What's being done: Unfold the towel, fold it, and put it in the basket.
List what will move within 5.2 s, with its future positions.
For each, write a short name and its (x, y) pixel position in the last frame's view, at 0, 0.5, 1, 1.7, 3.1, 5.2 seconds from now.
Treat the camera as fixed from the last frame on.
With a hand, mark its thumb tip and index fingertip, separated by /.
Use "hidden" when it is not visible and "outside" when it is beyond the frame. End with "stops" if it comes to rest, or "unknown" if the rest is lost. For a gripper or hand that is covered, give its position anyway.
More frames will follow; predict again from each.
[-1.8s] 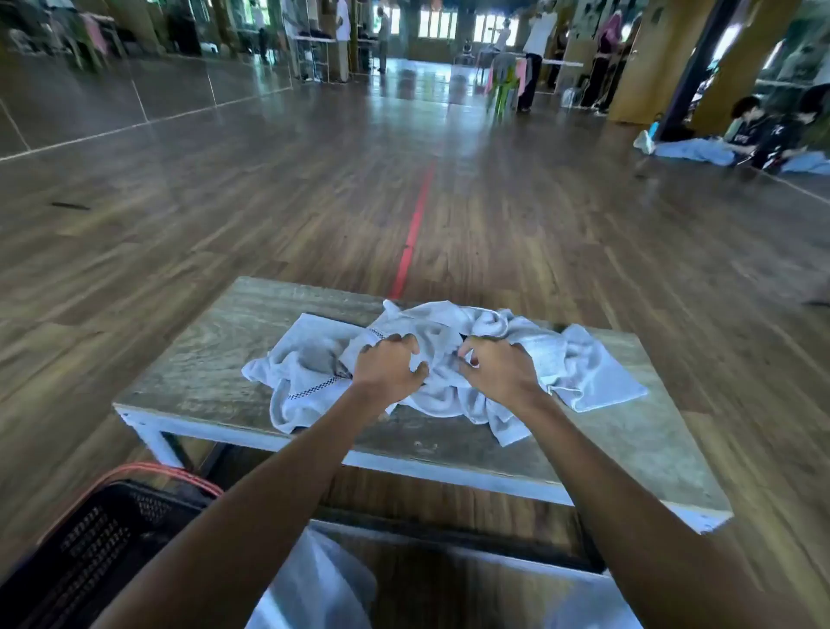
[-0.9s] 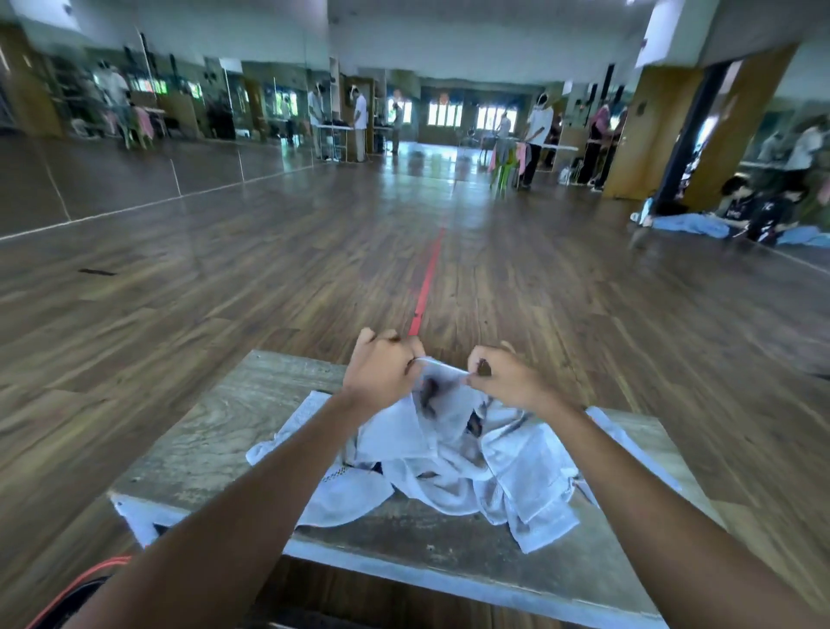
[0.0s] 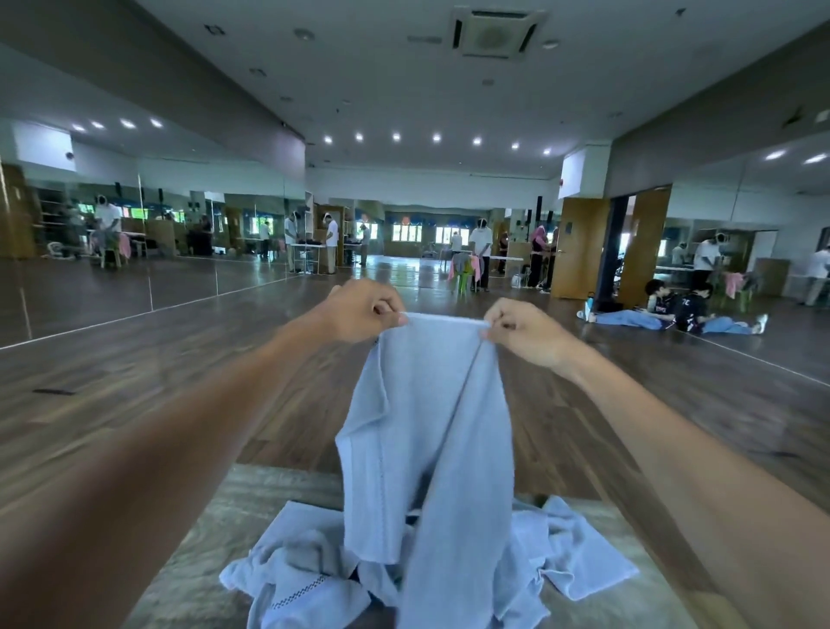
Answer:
white towel with checkered stripe: (434, 460) (453, 447) (405, 466) (440, 471) (444, 473) (452, 445)
left hand: (407, 317)/(404, 322) (428, 305)/(424, 311) (441, 317)/(440, 319) (428, 341)/(425, 344) (450, 314)/(445, 315) (352, 271)/(350, 272)
right hand: (477, 342)/(484, 344) (476, 350)/(474, 350) (442, 336)/(453, 341) (457, 341)/(465, 347) (460, 316)/(459, 322) (581, 274)/(584, 272)

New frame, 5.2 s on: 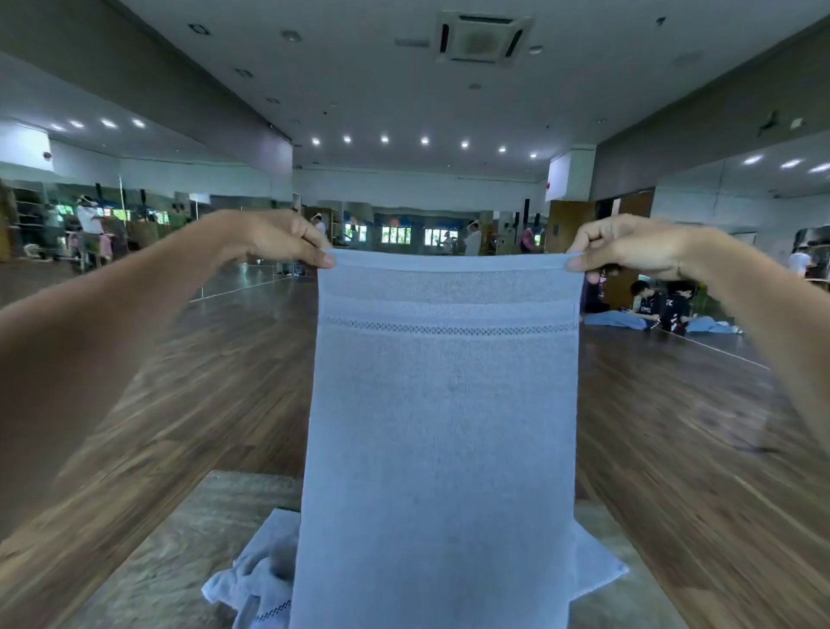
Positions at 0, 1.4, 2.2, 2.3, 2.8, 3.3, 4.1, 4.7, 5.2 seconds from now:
white towel with checkered stripe: (441, 447) (433, 588) (429, 590) (430, 591) (431, 568) (453, 432) (451, 381) (440, 473) (454, 468)
left hand: (336, 269)/(335, 271) outside outside outside (331, 620)/(328, 615) (347, 314)/(353, 309) (346, 263)/(350, 260) (345, 364)/(340, 359) (328, 412)/(332, 412)
right hand: (570, 272)/(573, 270) outside outside outside (544, 614)/(550, 628) (564, 321)/(557, 330) (586, 284)/(587, 293) (559, 374)/(557, 372) (574, 415)/(561, 417)

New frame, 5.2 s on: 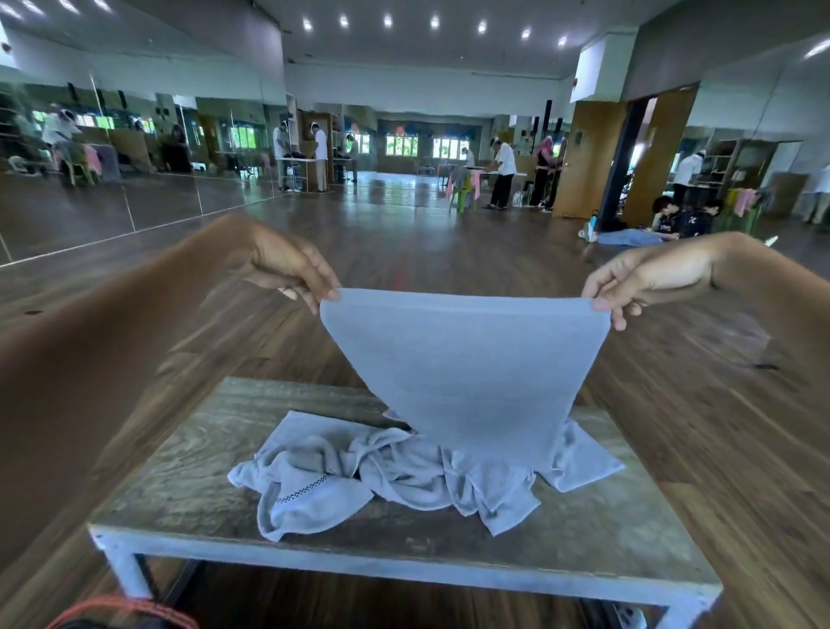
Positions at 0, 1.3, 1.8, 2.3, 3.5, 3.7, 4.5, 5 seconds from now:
white towel with checkered stripe: (467, 370) (442, 489) (444, 493) (443, 517) (453, 503) (461, 451) (470, 401) (454, 523)
left hand: (332, 309)/(338, 314) (350, 503)/(353, 502) (355, 517)/(358, 516) (350, 579)/(341, 555) (347, 459)/(344, 454) (353, 397)/(353, 393) (349, 355)/(360, 352) (363, 460)/(362, 463)
right hand: (604, 315)/(584, 320) (534, 519)/(529, 510) (532, 543)/(527, 531) (545, 580)/(542, 562) (574, 471)/(560, 460) (596, 411)/(579, 410) (599, 383)/(589, 385) (563, 485)/(562, 491)

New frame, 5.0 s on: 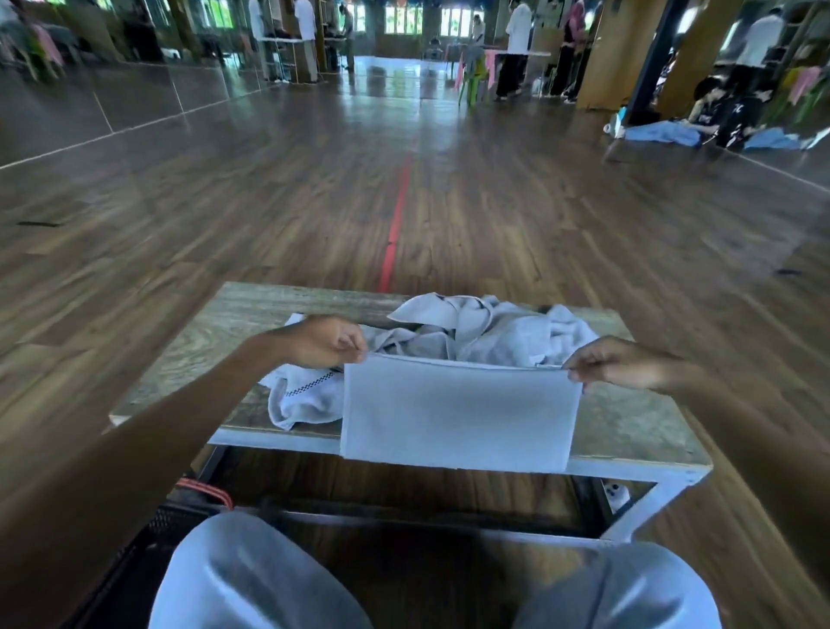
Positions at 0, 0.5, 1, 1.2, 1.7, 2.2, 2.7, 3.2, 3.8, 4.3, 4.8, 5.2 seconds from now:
white towel with checkered stripe: (459, 412) (451, 406) (446, 411) (449, 410) (448, 406) (443, 408) (439, 399) (406, 397) (401, 409) (395, 407) (399, 412) (418, 421)
left hand: (366, 355)/(366, 358) (371, 348)/(369, 350) (425, 414)/(406, 383) (427, 412)/(393, 377) (502, 442)/(493, 420) (534, 458)/(527, 443) (492, 409)/(492, 390) (381, 425)/(378, 423) (361, 422)/(346, 422) (349, 417)/(345, 420) (351, 419)/(344, 414) (369, 417)/(366, 414)
right hand: (571, 378)/(569, 384) (540, 367)/(535, 364) (458, 409)/(473, 392) (476, 410)/(504, 379) (539, 374)/(539, 365) (525, 377)/(525, 368) (519, 359)/(514, 350) (421, 352)/(414, 340) (377, 363)/(377, 357) (373, 360)/(368, 356) (379, 364)/(374, 360) (419, 375)/(411, 356)

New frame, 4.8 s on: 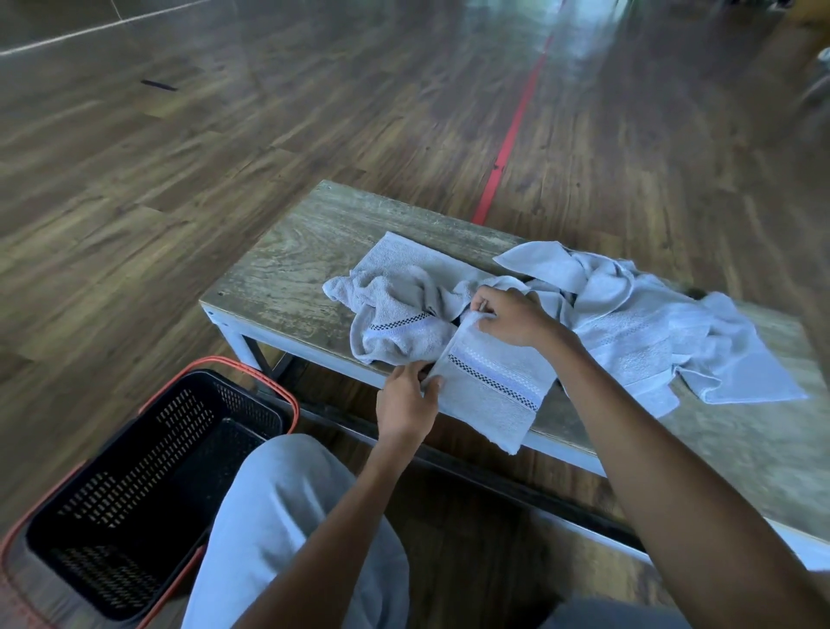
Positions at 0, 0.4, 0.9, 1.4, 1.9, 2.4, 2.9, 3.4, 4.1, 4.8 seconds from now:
white towel with checkered stripe: (493, 380) (519, 401) (562, 412) (570, 388) stops
left hand: (439, 373)/(430, 364) (461, 379)/(458, 374) (536, 348)/(532, 350) (552, 341)/(548, 318) (561, 388)/(532, 344) (516, 416)/(515, 400) (538, 423)/(526, 423) (532, 409)/(525, 422) (492, 408)/(490, 404) (597, 397)/(595, 355)
right hand: (481, 319)/(475, 312) (535, 350)/(530, 323) (620, 377)/(617, 372) (620, 366)/(619, 350) (571, 384)/(603, 360) (546, 373)/(571, 342) (544, 374)/(567, 344) (545, 374)/(567, 345) (557, 368)/(564, 348) (616, 424)/(612, 426)

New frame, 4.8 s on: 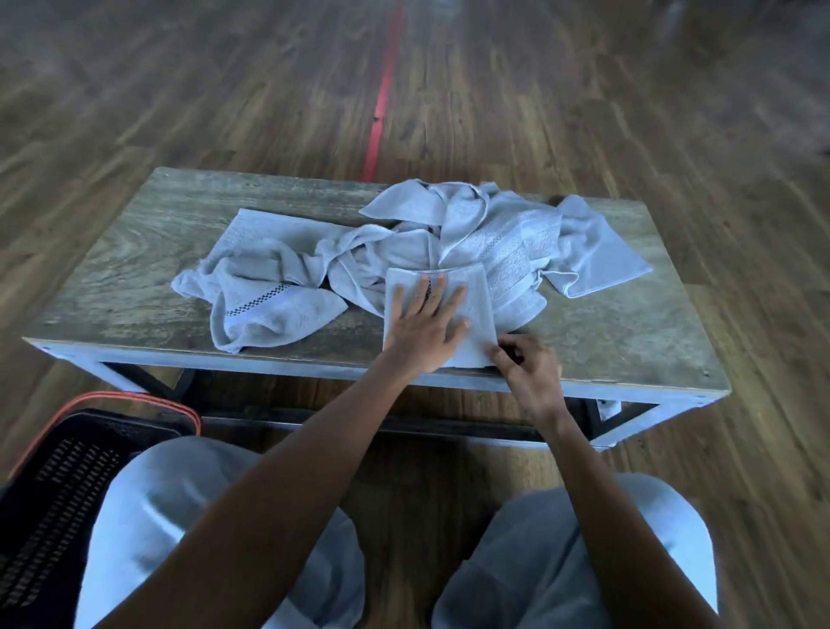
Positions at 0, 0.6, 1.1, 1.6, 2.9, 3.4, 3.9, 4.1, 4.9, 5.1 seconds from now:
white towel with checkered stripe: (440, 316) (438, 317) (438, 317) (440, 317) (436, 315) (439, 320) (435, 293) (357, 290) outside (10, 513)
left hand: (468, 320)/(461, 281) (463, 310)/(452, 276) (463, 312)/(452, 276) (462, 312)/(452, 277) (399, 319)/(383, 293) (405, 316)/(393, 284) (384, 277)/(364, 243) (285, 279)/(261, 238) outside outside
right hand: (483, 340)/(487, 343) (477, 340)/(491, 369) (471, 347)/(493, 369) (471, 337)/(491, 370) (476, 310)/(493, 298) (468, 318)/(473, 306) (494, 262)/(501, 242) (425, 251)/(423, 220) outside (41, 458)/outside

